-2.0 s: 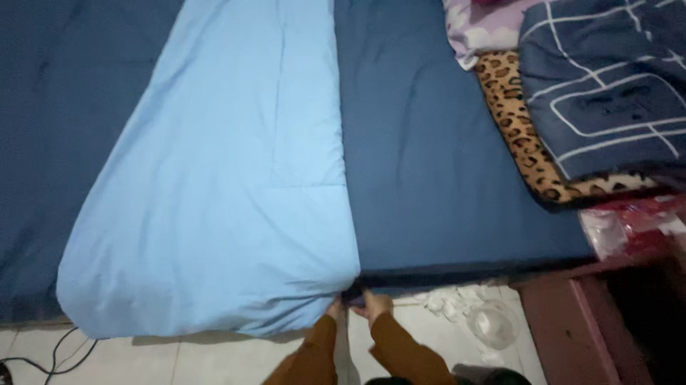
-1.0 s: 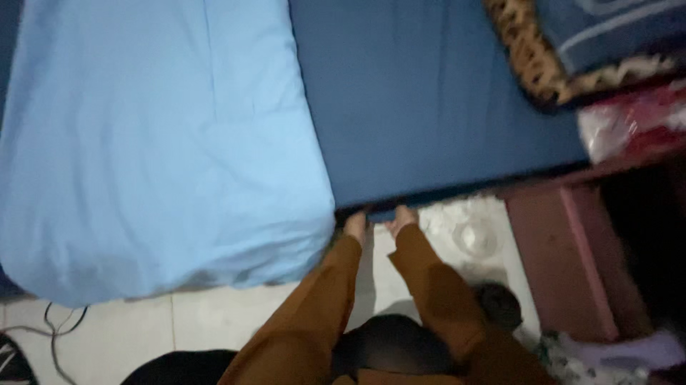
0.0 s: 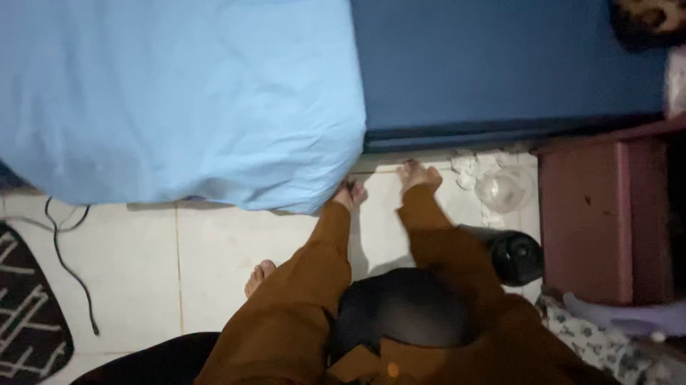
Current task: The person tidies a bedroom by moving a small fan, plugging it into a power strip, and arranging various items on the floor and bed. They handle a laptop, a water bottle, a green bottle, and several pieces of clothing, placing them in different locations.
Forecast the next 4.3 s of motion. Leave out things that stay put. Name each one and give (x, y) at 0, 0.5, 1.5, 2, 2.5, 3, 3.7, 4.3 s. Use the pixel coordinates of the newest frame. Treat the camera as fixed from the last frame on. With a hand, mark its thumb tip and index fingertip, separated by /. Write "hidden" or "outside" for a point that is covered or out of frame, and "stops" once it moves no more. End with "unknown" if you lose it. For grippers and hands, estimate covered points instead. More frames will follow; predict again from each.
light blue blanket: (188, 96) (169, 113) (203, 96) (212, 78) stops
crumpled white tissues: (469, 168) (469, 168) (469, 168) (469, 168) (481, 182) (500, 180) (513, 193) (469, 193)
clear plastic cup: (502, 189) (502, 189) (502, 189) (502, 189) (524, 201) (523, 215) stops
left hand: (344, 171)/(358, 179) (170, 188)/(194, 176) (369, 176)/(365, 140) (432, 247)/(454, 212) (450, 217)/(458, 201) (468, 198)/(477, 190) (487, 199)/(499, 193) (469, 198)/(465, 182)
right hand: (415, 163)/(421, 163) (312, 198)/(316, 174) (362, 216)/(363, 199) (571, 258)/(580, 244) (549, 214)/(552, 206) (538, 243)/(529, 245) (502, 247)/(500, 249) (549, 293)/(565, 289)

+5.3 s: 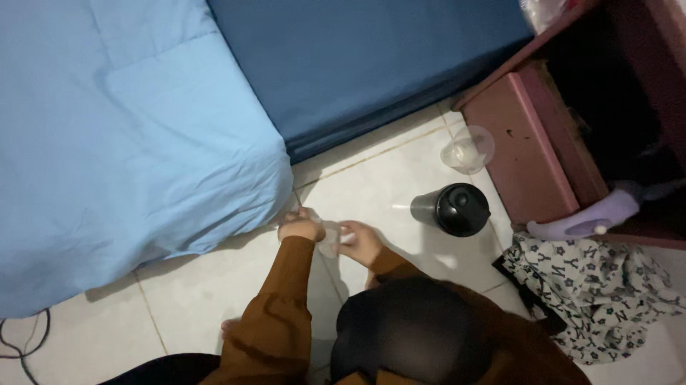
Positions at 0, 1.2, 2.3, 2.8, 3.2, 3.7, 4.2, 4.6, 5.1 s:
crumpled white tissues: (319, 233) (301, 245) (301, 245) (301, 245) hidden hidden hidden hidden hidden
black water bottle: (452, 209) (509, 157) (416, 146) (369, 200) hidden hidden hidden hidden hidden
left hand: (320, 230)/(298, 207) (416, 216)/(401, 140) (329, 202)/(323, 181) (129, 315)/(130, 282) outside outside outside outside outside
right hand: (337, 247)/(340, 228) (455, 161)/(481, 152) (386, 166)/(410, 140) (235, 270)/(238, 258) outside outside outside outside outside

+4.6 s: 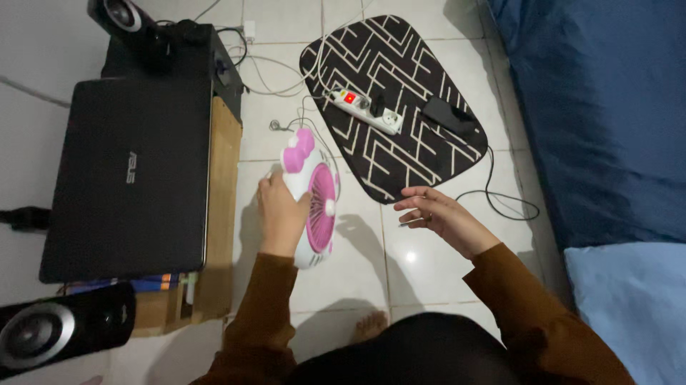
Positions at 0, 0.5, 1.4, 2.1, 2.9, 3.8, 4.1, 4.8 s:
pink and white fan: (311, 201) (299, 164) (166, 147) (166, 147) (166, 147) (264, 126) (293, 110) (275, 131)
small wooden stand: (212, 230) (212, 230) (159, 164) (172, 150) (175, 170) (185, 181) stops
left hand: (309, 195)/(283, 171) (312, 155)/(286, 128) (132, 175)/(172, 164) (100, 207)/(138, 199) (105, 237)/(117, 217) (242, 150)/(224, 139) (272, 118)/(253, 113) (282, 145)/(260, 116)
right hand: (418, 196)/(403, 196) (396, 146)/(384, 143) (150, 95)/(167, 70) (184, 65)/(185, 86) (167, 107)/(171, 138) (210, 120)/(203, 128) (331, 85)/(324, 78) (413, 96)/(412, 76)

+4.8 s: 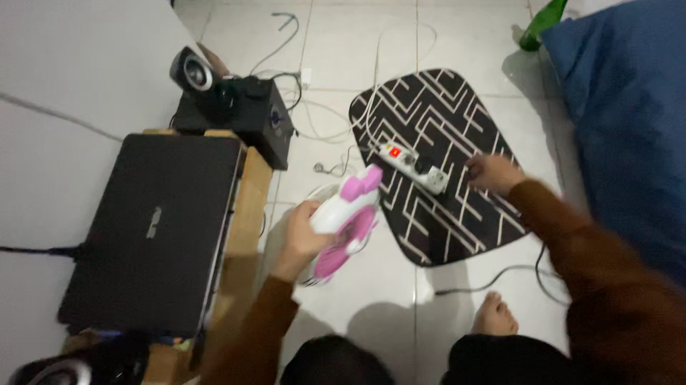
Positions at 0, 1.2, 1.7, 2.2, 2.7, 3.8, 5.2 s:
pink and white fan: (338, 227) (368, 163) (331, 167) (340, 168) (326, 146) stops
black charger with cable: (423, 165) (435, 154) (468, 112) (444, 100) (433, 83) outside outside
white charger with gray cable: (305, 77) (305, 77) (305, 77) (305, 77) (309, 70) outside (457, 42)
left hand: (341, 235)/(324, 207) (352, 166)/(335, 142) (330, 166)/(309, 149) (340, 163)/(316, 144) (331, 71)/(320, 63) outside (451, 84)/(452, 65)
right hand: (468, 186)/(467, 166) (418, 176)/(421, 156) (446, 137)/(454, 116) (435, 131)/(443, 110) (431, 127)/(449, 126) (432, 36)/(441, 41) outside

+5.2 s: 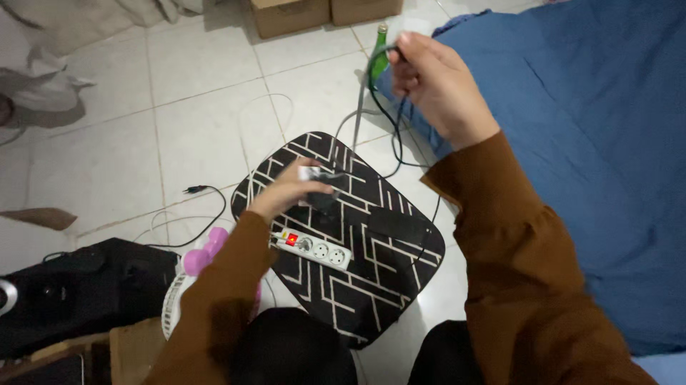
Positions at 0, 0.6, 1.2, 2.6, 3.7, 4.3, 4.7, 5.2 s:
pink and white fan: (198, 283) (198, 283) (198, 283) (198, 283) (198, 283) (198, 283) (198, 283) (218, 268)
black patterned mat: (341, 237) (341, 237) (341, 237) (341, 237) (365, 207) (390, 170) (380, 164) (380, 164)
white power strip: (313, 248) (313, 248) (313, 248) (313, 248) (335, 224) (367, 181) (355, 181) (346, 179)
black charger with cable: (322, 197) (332, 188) (368, 201) outside hidden hidden hidden hidden
white charger with gray cable: (310, 174) (402, 164) (354, 196) outside hidden hidden hidden hidden
left hand: (322, 191)/(314, 163) (334, 188)/(328, 171) (383, 144)/(376, 162) outside (319, 225)/(297, 249) (353, 178)/(344, 188) (324, 209)/(319, 204) (221, 253)/(179, 243)
right hand: (411, 39)/(404, 66) (382, 7)/(378, 27) (589, 54)/(569, 84) outside (444, 212)/(450, 208) (468, 195)/(474, 195) (382, 201)/(388, 177) (352, 198)/(342, 172)

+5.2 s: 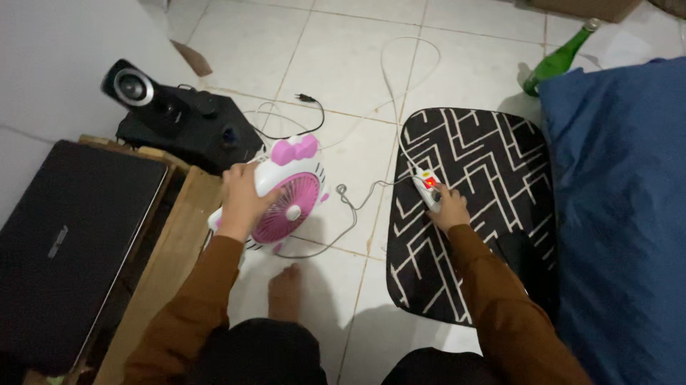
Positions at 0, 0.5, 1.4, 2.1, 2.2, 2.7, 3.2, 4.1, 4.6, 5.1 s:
pink and white fan: (277, 198) (307, 181) (411, 172) (367, 188) (352, 187) (314, 203) (308, 210) (289, 245) stops
white power strip: (434, 196) (433, 200) (464, 216) (464, 216) (459, 213) (440, 204) (431, 152) (337, 110) (294, 102) (294, 102)
black power cord with plug: (308, 99) (308, 99) (308, 99) (308, 99) (308, 99) (308, 99) (308, 99) (308, 99) (248, 64) (274, 41)
left hand: (280, 191)/(255, 162) (309, 173)/(295, 144) (412, 170)/(408, 141) (345, 181)/(340, 142) (332, 181)/(331, 144) (290, 193)/(293, 167) (305, 194)/(305, 170) (269, 218)/(285, 192) (273, 226)/(291, 205) (270, 223)/(287, 204)
right hand: (429, 216)/(437, 186) (427, 217)/(431, 187) (437, 179)/(444, 133) (371, 167)/(358, 141) (357, 169)/(342, 139) (442, 225)/(458, 197) (422, 184)/(446, 170) (335, 140)/(354, 123) (282, 132)/(282, 128) (318, 101)/(315, 95)

